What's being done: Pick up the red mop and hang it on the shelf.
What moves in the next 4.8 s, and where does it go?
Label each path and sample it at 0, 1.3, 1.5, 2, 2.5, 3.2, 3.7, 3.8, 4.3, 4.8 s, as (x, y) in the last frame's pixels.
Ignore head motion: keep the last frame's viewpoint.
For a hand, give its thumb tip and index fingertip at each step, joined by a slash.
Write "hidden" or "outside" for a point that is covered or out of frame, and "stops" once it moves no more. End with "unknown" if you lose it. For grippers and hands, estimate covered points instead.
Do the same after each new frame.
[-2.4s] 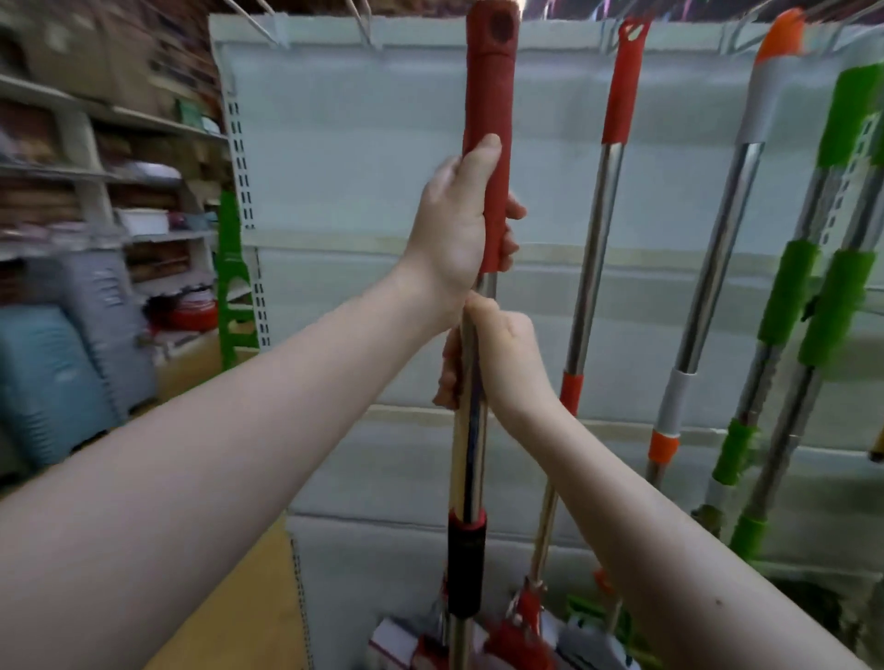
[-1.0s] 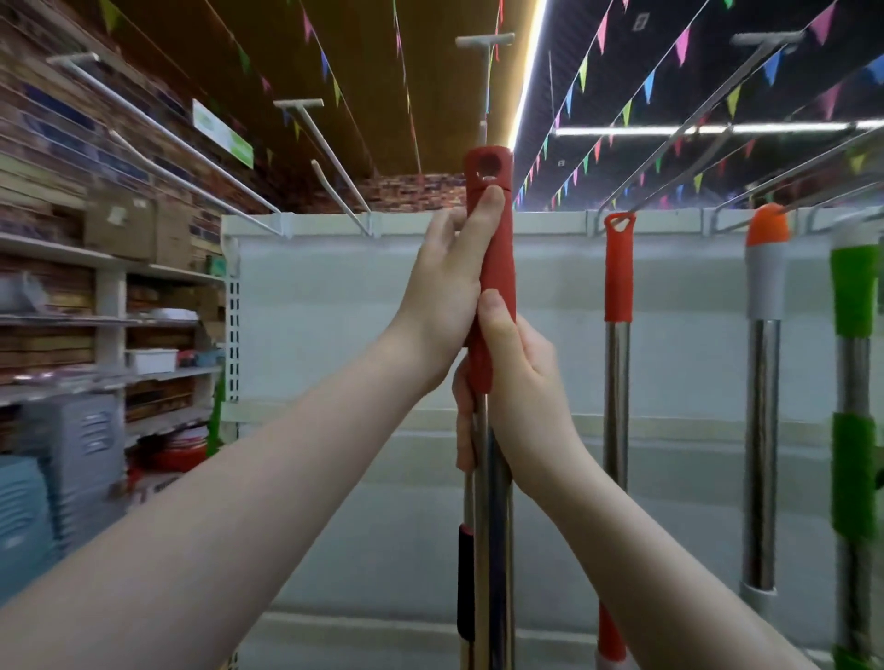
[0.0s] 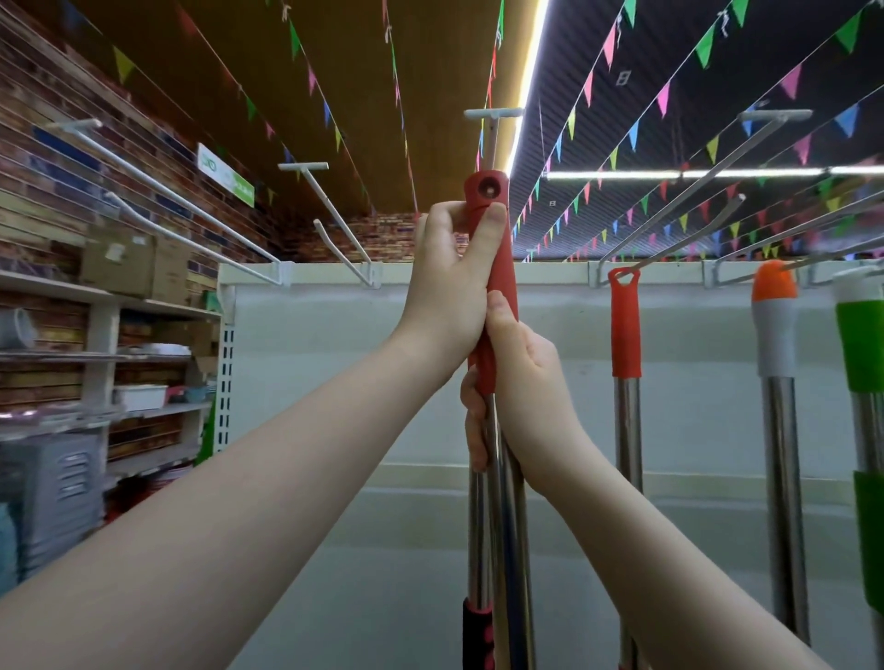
red mop with steel pole and black grip: (512, 608) (486, 568) (486, 574) outside outside hidden hidden hidden hidden hidden
left hand: (500, 195)/(496, 201) (487, 273)/(479, 284) (485, 276)/(474, 287) (473, 341)/(456, 328) (299, 572)/(311, 548) unknown
right hand: (489, 293)/(469, 360) (485, 354)/(485, 362) (485, 355)/(484, 363) (497, 389)/(497, 378) (336, 597)/(326, 550) unknown

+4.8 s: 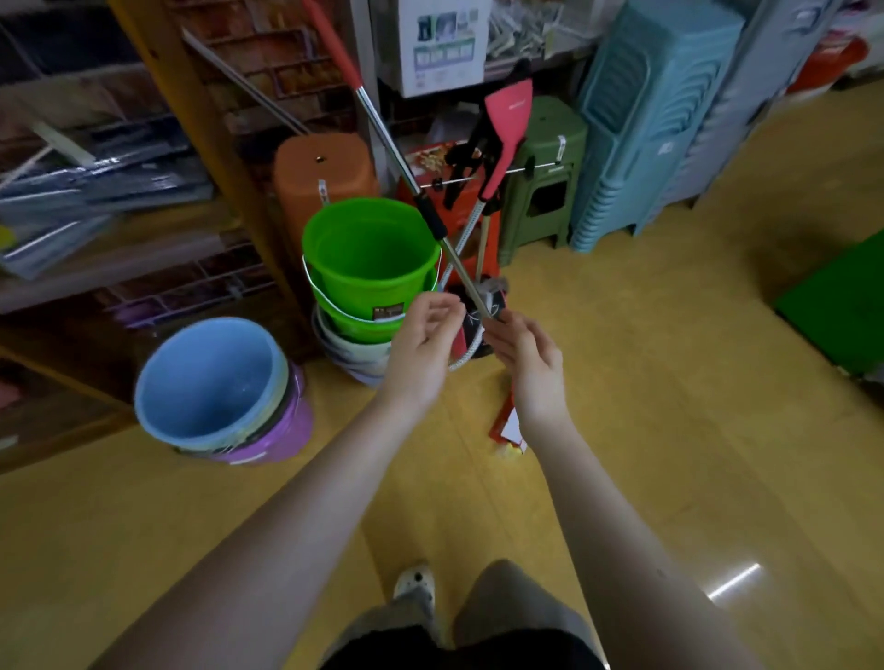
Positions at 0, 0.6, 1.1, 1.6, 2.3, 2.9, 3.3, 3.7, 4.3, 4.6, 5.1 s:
red mop with steel pole and black grip: (431, 217) (431, 217) (431, 217) (431, 213) (509, 212) (608, 219) (661, 176) (648, 214) (651, 394) (691, 669) hidden
left hand: (466, 302)/(466, 300) (438, 167)/(445, 165) (413, 166)/(403, 178) (402, 142)/(396, 161) (508, 138)/(509, 149) (642, 118)/(646, 128) outside/(766, 19) (748, 1)/(779, 43) outside unknown
right hand: (512, 315)/(492, 310) (489, 178)/(477, 180) (445, 169)/(438, 175) (437, 169)/(441, 175) (509, 167)/(502, 183) (623, 159)/(603, 174) (710, 66)/(662, 83) (726, 46)/(669, 67) (840, 205)/(712, 279) outside/(773, 541) unknown

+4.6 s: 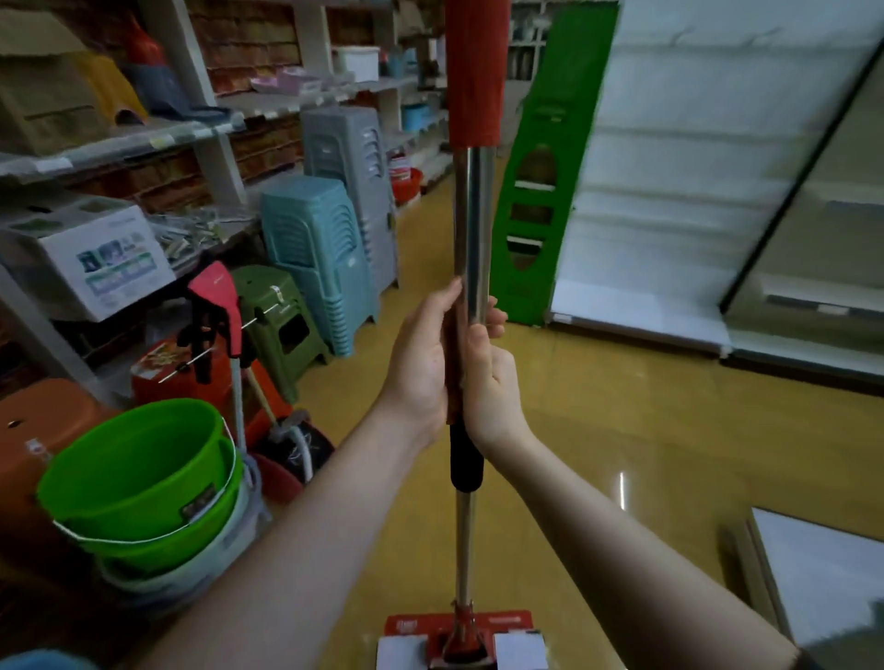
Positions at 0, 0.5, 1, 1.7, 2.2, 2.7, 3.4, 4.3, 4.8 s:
red mop with steel pole and black grip: (467, 456) outside outside hidden hidden hidden hidden hidden hidden
left hand: (457, 278)/(497, 288) outside unknown
right hand: (461, 316)/(430, 369) outside outside unknown

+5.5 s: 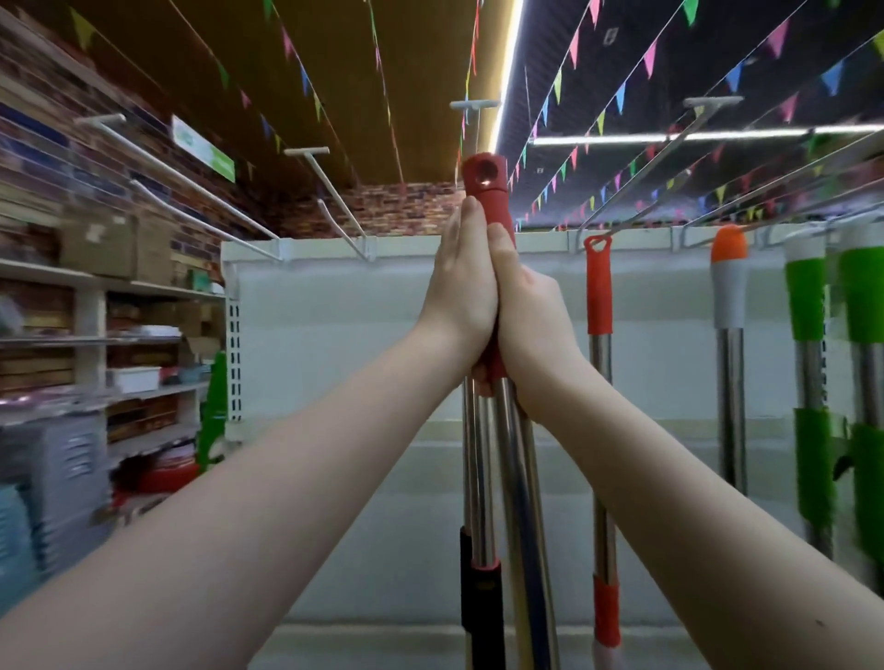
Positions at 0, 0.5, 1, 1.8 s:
red mop with steel pole and black grip: (533, 608) (517, 555) (510, 542) (490, 529)
left hand: (484, 178)/(482, 211) (473, 169)/(493, 199) (457, 210)/(471, 213) (457, 272)/(470, 252)
right hand: (478, 221)/(442, 280) (479, 201)/(446, 251) (473, 229)/(446, 271) (470, 269)/(489, 260)

